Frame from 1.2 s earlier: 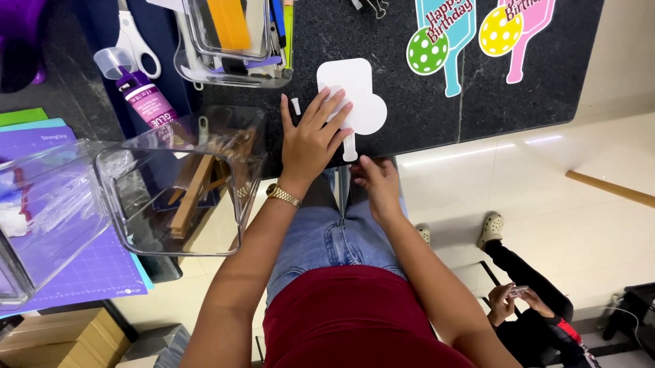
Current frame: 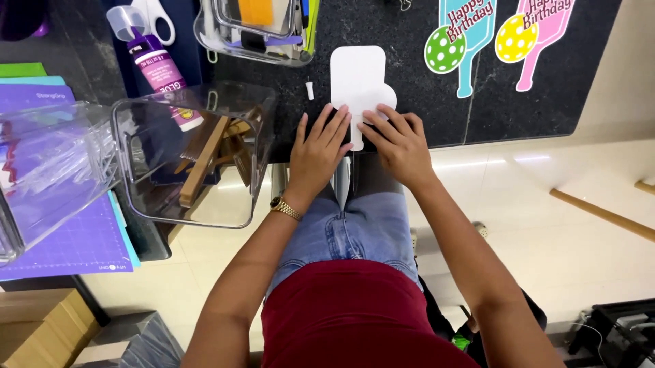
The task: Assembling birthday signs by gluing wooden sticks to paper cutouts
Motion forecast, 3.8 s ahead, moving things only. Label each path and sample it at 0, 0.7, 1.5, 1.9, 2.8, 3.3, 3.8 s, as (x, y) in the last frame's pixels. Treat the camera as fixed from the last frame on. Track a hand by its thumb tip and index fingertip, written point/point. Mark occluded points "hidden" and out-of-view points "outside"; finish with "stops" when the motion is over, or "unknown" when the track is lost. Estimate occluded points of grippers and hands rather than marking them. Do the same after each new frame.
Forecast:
white paddle-shaped paper cutout: (360, 92) (360, 93) (359, 67) (356, 58) stops
left hand: (354, 142)/(351, 113) (355, 144)/(351, 113) (335, 131)/(342, 106) (359, 137)/(356, 104) (363, 137)/(359, 101) (361, 140)/(354, 105) (347, 173)/(349, 147)
right hand: (373, 132)/(359, 127) (372, 132)/(358, 127) (375, 112)/(367, 97) (375, 103)/(366, 88) (375, 103)/(367, 87) (439, 83)/(465, 76) (476, 89)/(477, 90)

